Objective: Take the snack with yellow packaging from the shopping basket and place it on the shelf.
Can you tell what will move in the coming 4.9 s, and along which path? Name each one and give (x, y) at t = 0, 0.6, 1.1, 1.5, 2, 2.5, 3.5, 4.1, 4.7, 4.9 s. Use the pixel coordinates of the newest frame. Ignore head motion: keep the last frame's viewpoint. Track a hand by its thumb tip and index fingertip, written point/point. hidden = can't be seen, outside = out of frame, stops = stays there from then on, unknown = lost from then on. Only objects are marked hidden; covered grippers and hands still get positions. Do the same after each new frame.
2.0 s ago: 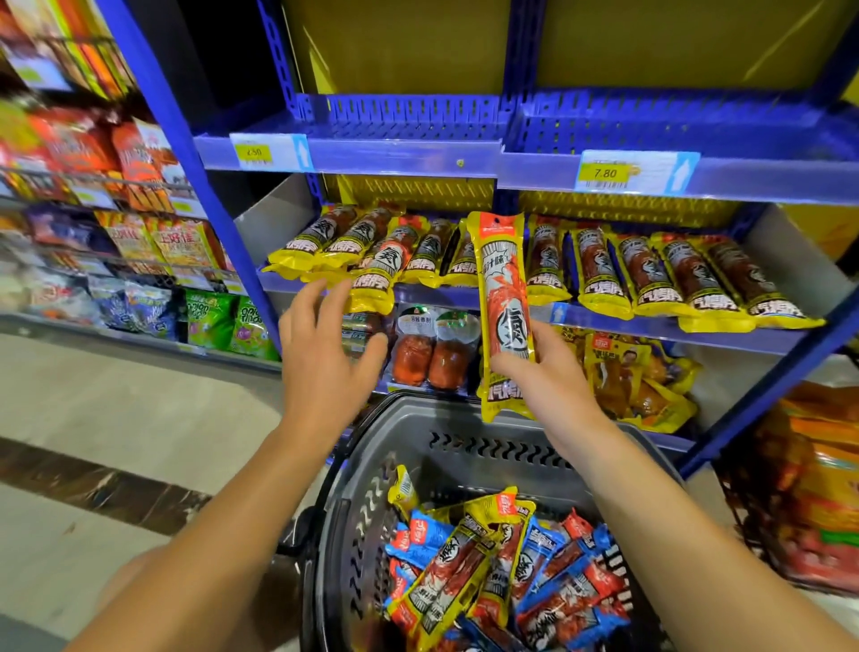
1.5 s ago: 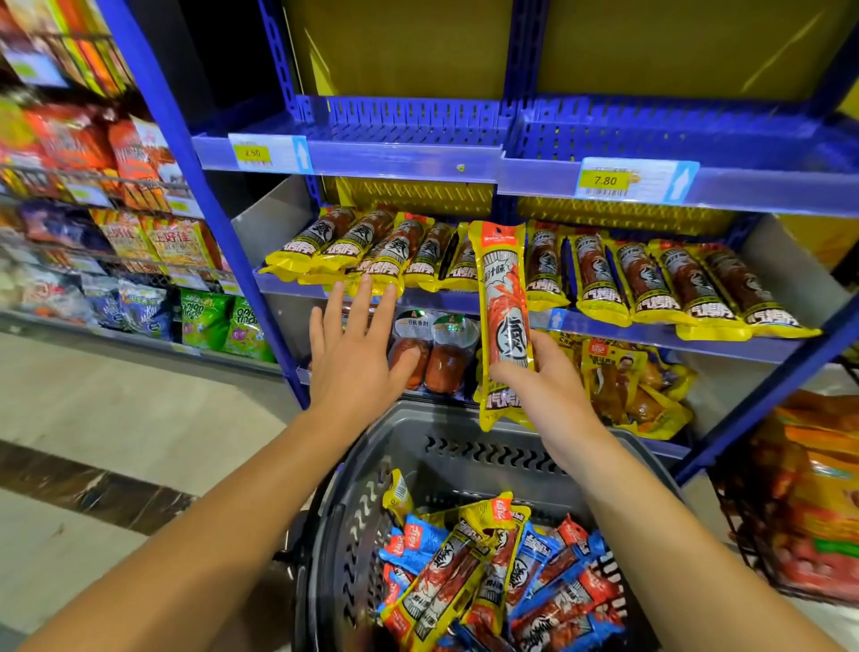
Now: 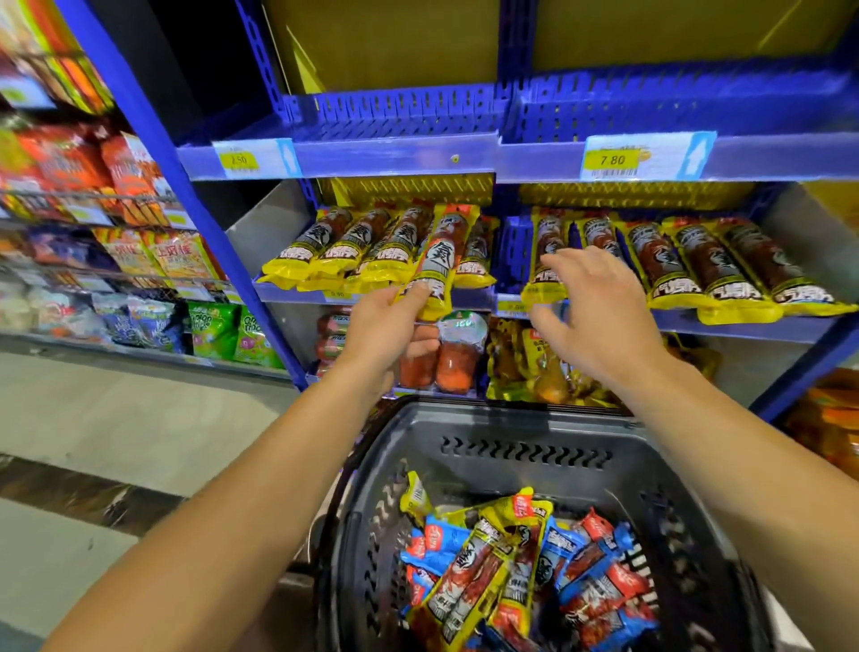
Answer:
yellow sausage snack packet: (479, 591) (479, 591) (479, 591) (479, 591) (479, 591) (479, 591) (500, 588) (546, 544) (571, 562) (558, 555)
yellow sausage snack packet: (460, 574) (460, 574) (460, 574) (460, 574) (460, 574) (460, 574) (482, 576) (445, 535) (457, 536) (453, 540)
left hand: (426, 281)/(412, 291) (476, 346)/(443, 277) (487, 318)/(458, 257) (494, 336)/(465, 274) (499, 538)/(474, 484) (494, 560)/(459, 540) (482, 575)/(465, 562) (453, 522)/(452, 521) (487, 531)/(472, 505) (483, 541)/(474, 494)
right hand: (529, 303)/(545, 259) (543, 321)/(554, 267) (550, 329)/(558, 270) (550, 342)/(563, 278) (546, 556)/(556, 488) (532, 589)/(542, 541) (493, 533)/(509, 546) (585, 549)/(585, 539) (620, 567)/(621, 567) (593, 591)/(598, 579)

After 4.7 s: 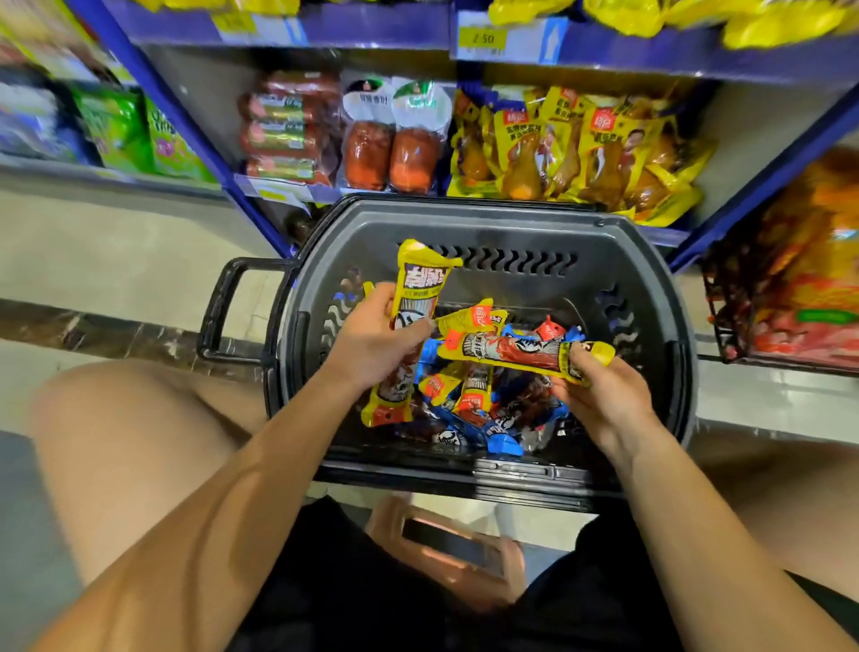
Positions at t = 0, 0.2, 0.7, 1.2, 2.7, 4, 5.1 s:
yellow sausage snack packet: (521, 352) (508, 347) (505, 348) (503, 351) outside outside outside
yellow sausage snack packet: (408, 331) (403, 334) (398, 355) (402, 366) (411, 47) (461, 12) outside
left hand: (435, 318)/(422, 297) (431, 326)/(423, 282) (405, 328)/(379, 312) (375, 355)/(345, 364) (422, 173)/(417, 150) (455, 134)/(452, 116) (584, 28)/outside
right hand: (566, 351)/(567, 352) (537, 371)/(544, 362) (534, 367)/(526, 367) (520, 384)/(511, 381) outside (584, 31)/outside outside

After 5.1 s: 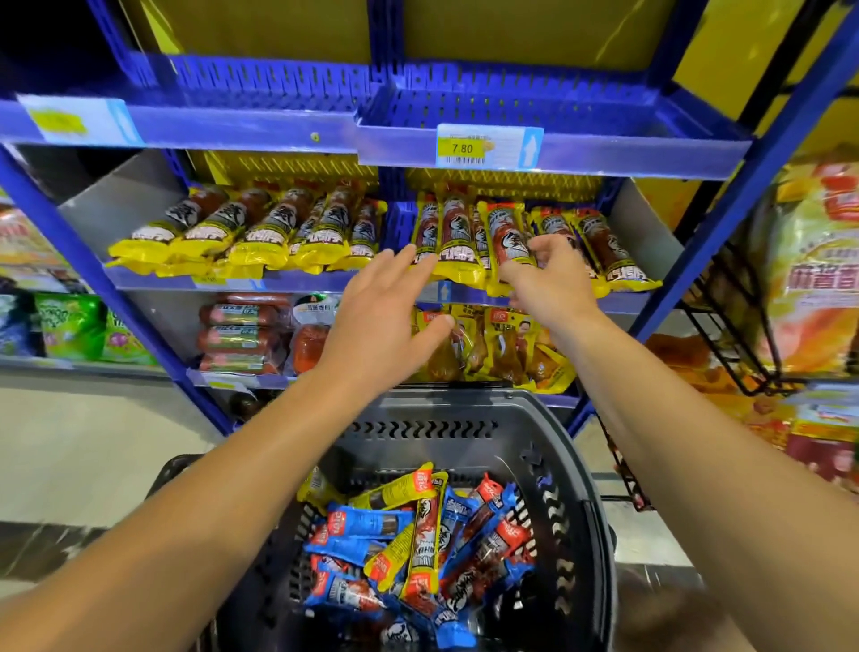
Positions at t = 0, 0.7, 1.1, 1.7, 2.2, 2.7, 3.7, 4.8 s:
yellow sausage snack packet: (425, 535) (425, 535) (425, 535) (425, 535) (423, 533) (463, 537) (464, 516) (480, 516)
yellow sausage snack packet: (395, 491) (395, 491) (395, 491) (395, 491) (395, 491) (395, 491) (395, 491) (422, 471)
left hand: (452, 311)/(431, 247) (446, 335)/(431, 269) (435, 377)/(420, 318) (388, 540)/(374, 503) (378, 544)/(363, 518) (402, 544)/(388, 502) (426, 558)/(421, 528) (421, 477)/(415, 458)
right hand: (496, 260)/(522, 242) (490, 318)/(510, 248) (480, 359)/(502, 293) (428, 544)/(448, 496) (404, 559)/(432, 552) (478, 546)/(493, 527) (447, 527)/(448, 513) (468, 518)/(467, 505)

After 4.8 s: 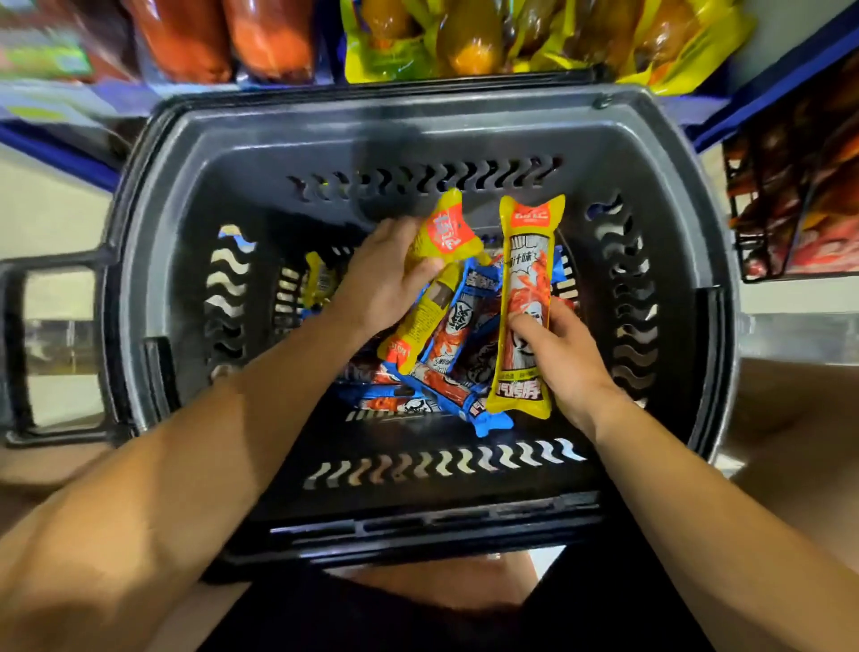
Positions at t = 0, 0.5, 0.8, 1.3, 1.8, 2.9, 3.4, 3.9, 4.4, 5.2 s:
yellow sausage snack packet: (525, 305) (532, 330) (525, 333) (540, 327) (852, 85) hidden hidden hidden hidden hidden
yellow sausage snack packet: (436, 245) (373, 358) (385, 368) (395, 364) (381, 105) hidden hidden hidden hidden hidden
left hand: (437, 258)/(424, 227) (397, 334)/(375, 311) (404, 369)/(407, 346) (432, 452)/(415, 380) (422, 356)/(410, 264) unknown
right hand: (510, 312)/(508, 294) (507, 372)/(512, 330) (501, 400)/(501, 332) (514, 409)/(513, 352) (850, 344)/outside unknown

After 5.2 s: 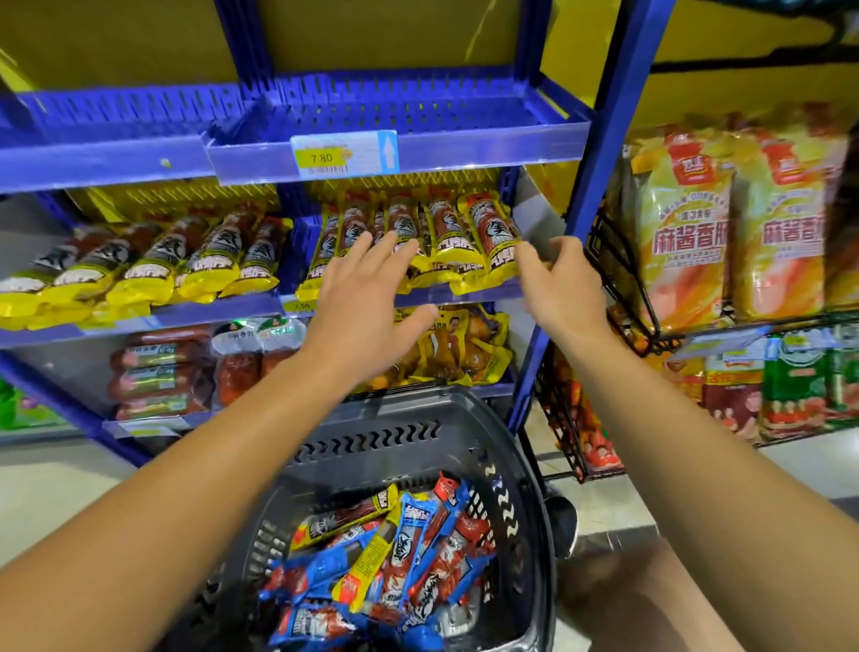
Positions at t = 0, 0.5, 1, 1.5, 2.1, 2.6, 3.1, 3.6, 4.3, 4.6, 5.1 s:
yellow sausage snack packet: (368, 561) (368, 561) (368, 561) (368, 561) (364, 562) (345, 486) (320, 527) (283, 559) (290, 541) (288, 540) (261, 565)
yellow sausage snack packet: (345, 518) (345, 518) (345, 518) (345, 518) (345, 518) (345, 518) (345, 518) (348, 512) (366, 495) (341, 493) (356, 511)
left hand: (434, 299)/(413, 234) (420, 322)/(400, 257) (390, 396)/(373, 330) (319, 565)/(306, 523) (298, 569)/(283, 542) (292, 541)/(277, 516) (312, 552)/(316, 535) (292, 579)/(289, 559) (305, 557)/(306, 544) (301, 565)/(301, 547) (275, 593)/(282, 569)
right hand: (517, 244)/(538, 248) (484, 302)/(503, 244) (452, 382)/(473, 312) (372, 559)/(370, 498) (367, 591)/(350, 554) (338, 490)/(336, 472) (332, 483)/(319, 494) (372, 527)/(376, 488) (373, 498)/(369, 485) (363, 484)/(359, 478) (369, 585)/(367, 531)

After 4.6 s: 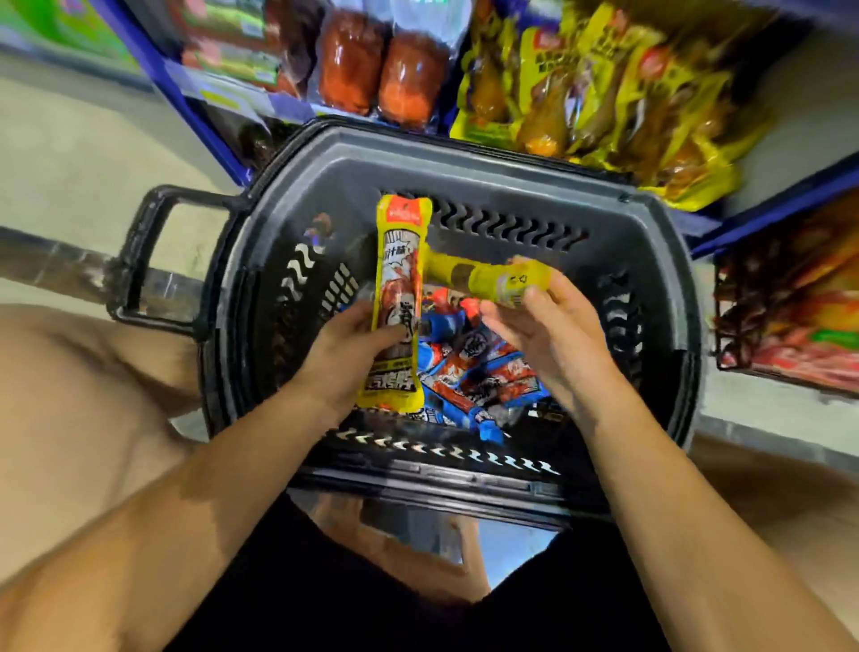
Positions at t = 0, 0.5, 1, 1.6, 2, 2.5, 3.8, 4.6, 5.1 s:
yellow sausage snack packet: (396, 304) (382, 325) (380, 186) outside outside outside outside outside outside
yellow sausage snack packet: (481, 278) (494, 310) (603, 219) outside outside outside outside outside outside
left hand: (404, 334)/(408, 316) (390, 361)/(400, 338) (388, 260)/(405, 204) outside outside outside outside outside outside
right hand: (526, 280)/(509, 268) (492, 392)/(501, 334) (578, 350)/(582, 279) outside outside outside outside outside outside

